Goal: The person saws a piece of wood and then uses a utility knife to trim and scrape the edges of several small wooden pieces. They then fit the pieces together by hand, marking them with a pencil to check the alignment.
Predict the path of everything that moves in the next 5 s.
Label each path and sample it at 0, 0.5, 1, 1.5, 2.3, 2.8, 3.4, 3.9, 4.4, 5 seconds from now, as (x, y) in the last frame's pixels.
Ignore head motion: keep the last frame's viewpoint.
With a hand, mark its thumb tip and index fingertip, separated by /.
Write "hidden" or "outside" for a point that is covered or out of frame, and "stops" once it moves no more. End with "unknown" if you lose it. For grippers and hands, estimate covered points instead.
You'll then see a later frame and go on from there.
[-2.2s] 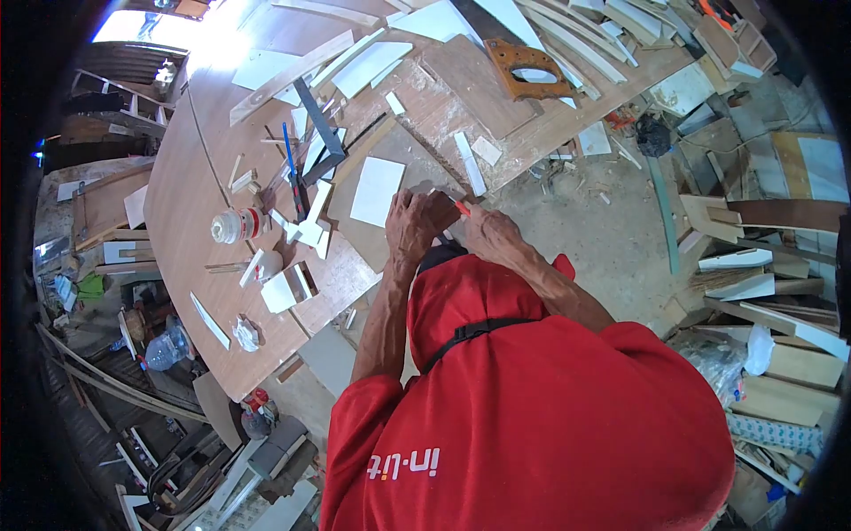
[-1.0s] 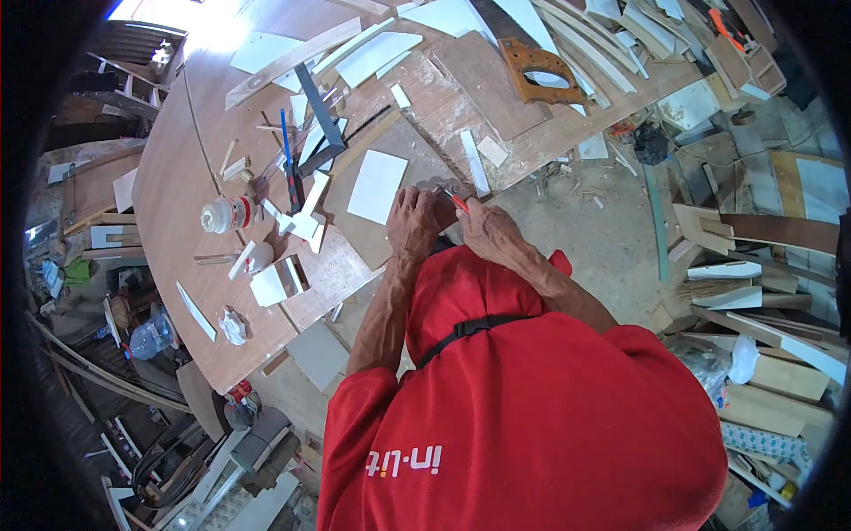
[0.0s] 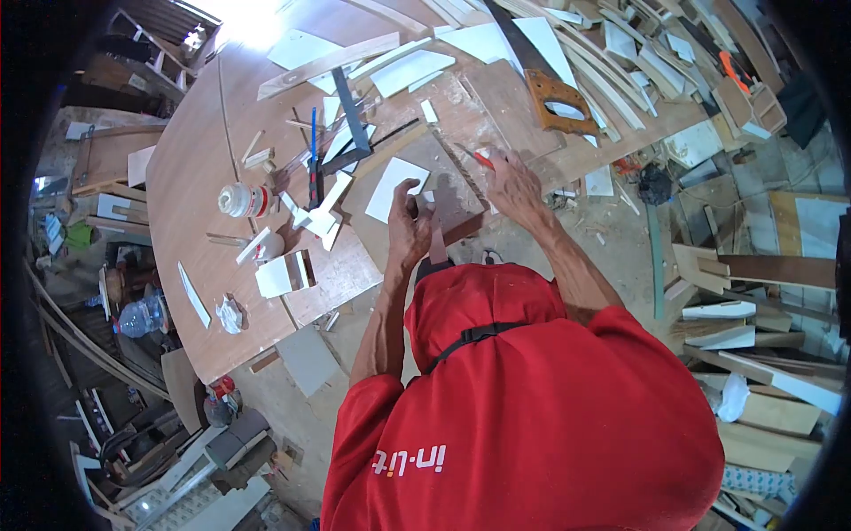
white-faced rectangular plywood panel: (395, 189) (395, 189) (395, 189) (395, 181) (392, 193) (390, 196) (391, 193) (393, 191) (393, 186) (378, 199)
narrow white-faced plywood strip: (433, 228) (420, 207) (416, 189) (418, 180) (408, 199) (405, 201) (406, 198) (407, 196) (408, 192) (395, 204)
left hand: (426, 205)/(424, 198) (416, 192)/(405, 181) (422, 203)/(406, 187) (420, 195)/(409, 183) (408, 243)/(372, 236) (418, 242)/(383, 230) (421, 243)/(381, 226) (389, 228)/(375, 230) (397, 215)/(393, 216) (381, 222)/(374, 205)
right hand: (487, 172)/(492, 163) (452, 182)/(456, 174) (435, 181)/(433, 169) (432, 175)/(428, 169) (422, 174)/(432, 171) (421, 172)/(429, 169) (419, 178)/(430, 169) (418, 177)/(431, 165) (424, 175)/(434, 170) (420, 189)/(417, 177)

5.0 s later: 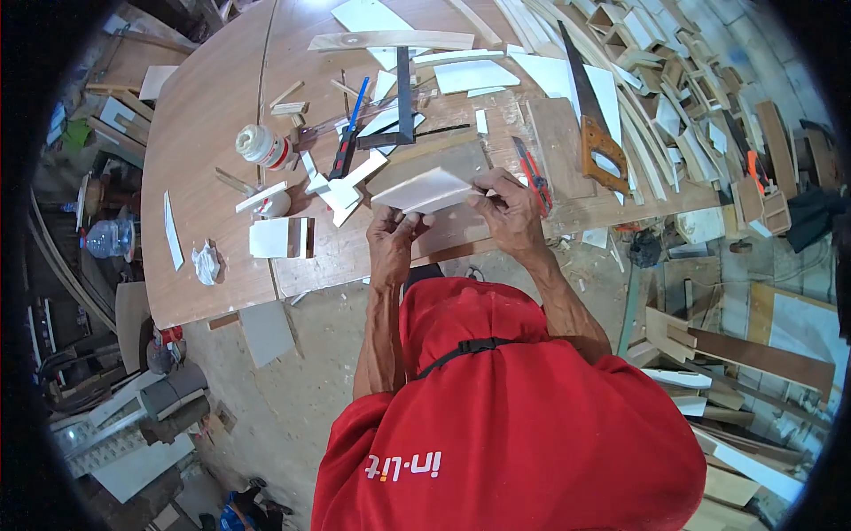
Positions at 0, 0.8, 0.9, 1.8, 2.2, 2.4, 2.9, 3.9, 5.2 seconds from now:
white-faced rectangular plywood panel: (425, 191) (438, 236) (443, 231) (457, 229) (457, 232) (458, 235) (462, 229) (498, 202) (485, 215)
narrow white-faced plywood strip: (439, 202) hidden hidden hidden hidden hidden (460, 200) (520, 140) (489, 185)
left hand: (414, 214)/(412, 195) (415, 217)/(424, 204) (411, 211)/(417, 196) (431, 222)/(418, 190) (433, 231)/(421, 200) (430, 232)/(417, 202) (432, 224)/(412, 195) (460, 189)/(468, 204) (462, 197)/(465, 184)
right hand: (474, 196)/(475, 183) (488, 234)/(476, 226) (490, 229)/(475, 216) (503, 224)/(500, 212) (505, 226)/(502, 216) (504, 226)/(502, 213) (504, 219)/(497, 213) (545, 144)/(549, 145) (523, 212)/(521, 193)

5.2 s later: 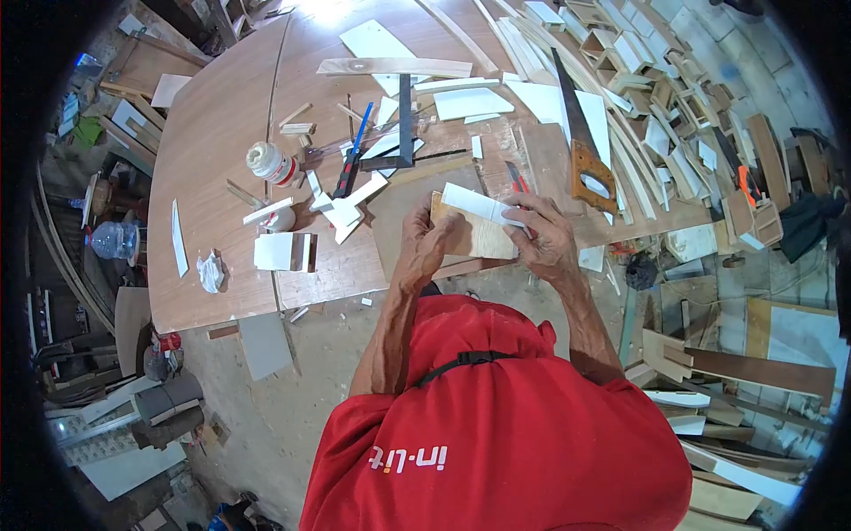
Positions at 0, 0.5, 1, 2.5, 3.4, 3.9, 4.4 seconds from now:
white-faced rectangular plywood panel: (475, 232) (477, 234) (479, 233) (470, 232) (477, 239) (482, 227) (473, 213)
narrow white-faced plywood strip: (479, 204) (478, 208) (477, 207) (470, 211) (476, 220) (483, 223) hidden
left hand: (454, 215)/(457, 204) (463, 214)/(462, 207) (463, 209)/(465, 209) (447, 210)/(442, 199) (450, 225)/(447, 210) (452, 229)/(452, 214) (451, 214)/(465, 221)

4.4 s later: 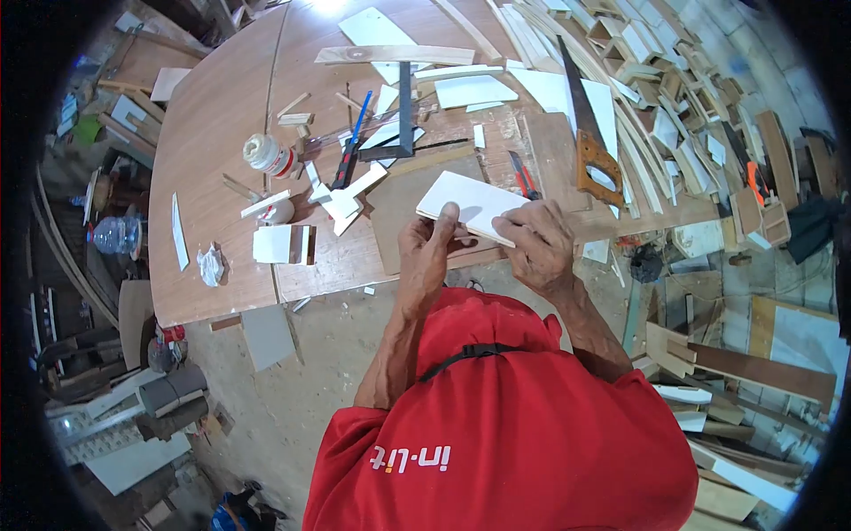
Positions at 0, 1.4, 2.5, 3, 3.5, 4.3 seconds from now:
white-faced rectangular plywood panel: (472, 207) (465, 216) (480, 263) (480, 263) (442, 208) (413, 203)
left hand: (449, 208)/(464, 215) (464, 240)/(460, 228) (473, 251)/(473, 244) (471, 248)/(465, 252) (420, 208)/(427, 206) (416, 222)/(424, 217)
right hand: (508, 235)/(501, 222) (485, 245)/(459, 228) (472, 229)/(457, 224) (471, 227)/(459, 221) (484, 229)/(493, 184) (443, 218)/(446, 231)

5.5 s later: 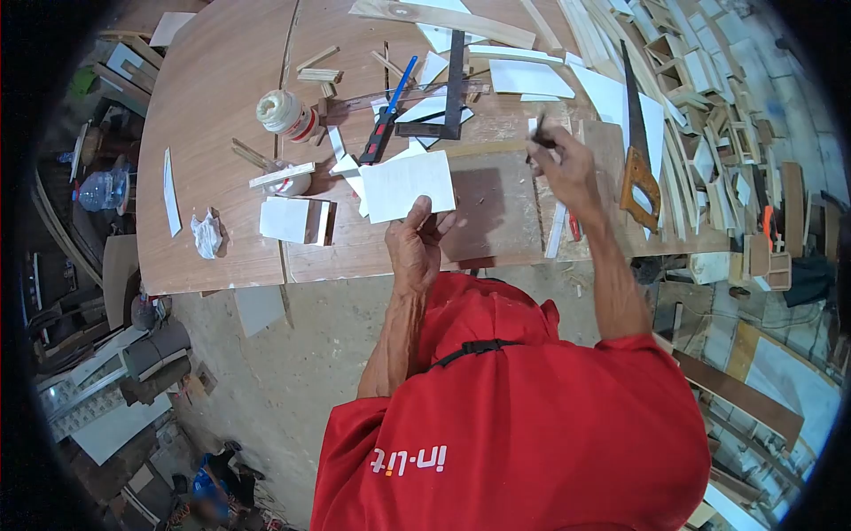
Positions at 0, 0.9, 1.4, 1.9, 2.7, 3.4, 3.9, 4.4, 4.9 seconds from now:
white-faced rectangular plywood panel: (408, 186) (437, 199) (441, 201) (437, 196) (429, 187) (435, 205) (434, 151) stops
narrow white-faced plywood strip: hidden hidden hidden hidden hidden (427, 233) (406, 226) (408, 243) (451, 213)
dark pencil: (541, 133) (534, 257) (533, 254) (526, 255) (523, 247) (478, 177) (462, 124) (388, 198) (409, 187)
left hand: (425, 199)/(429, 189) (456, 216)/(453, 206) (460, 219)/(459, 208) (455, 214)/(451, 204) (444, 201)/(443, 194) (446, 222)/(445, 221) (411, 224)/(415, 216) (418, 242)/(418, 248) (455, 221)/(456, 225)
right hand: (527, 152)/(529, 151) (525, 253)/(535, 255) (527, 250)/(529, 241) (520, 249)/(519, 243) (512, 236)/(506, 230) (461, 199)/(463, 204) (454, 141)/(465, 124) (399, 183)/(386, 181) (485, 212)/(486, 213)

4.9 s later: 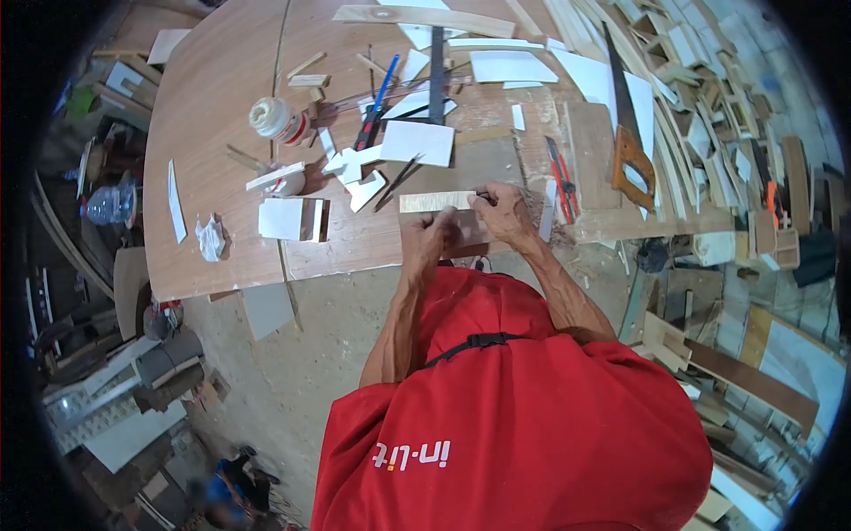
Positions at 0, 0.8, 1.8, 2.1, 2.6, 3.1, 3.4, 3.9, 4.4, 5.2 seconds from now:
red utility knife: (562, 181) (559, 165) (537, 177) (512, 194) (511, 198) (510, 198) (508, 196) (512, 213) (508, 197) (507, 196)
narrow white-faced plywood strip: (437, 202) (468, 211) (466, 203) stops
left hand: (441, 210)/(443, 214) (494, 220)/(494, 198) (495, 204)/(490, 186) (493, 202)/(489, 183) (492, 202)/(489, 184) stops
right hand: (470, 198)/(473, 201) (560, 192)/(569, 181) (536, 199)/(541, 188) (513, 215)/(522, 201) (510, 222)/(521, 206) (512, 224)/(522, 208) (504, 218)/(518, 210) (515, 232)/(523, 226) (503, 222)/(511, 214) (502, 223)/(509, 213)

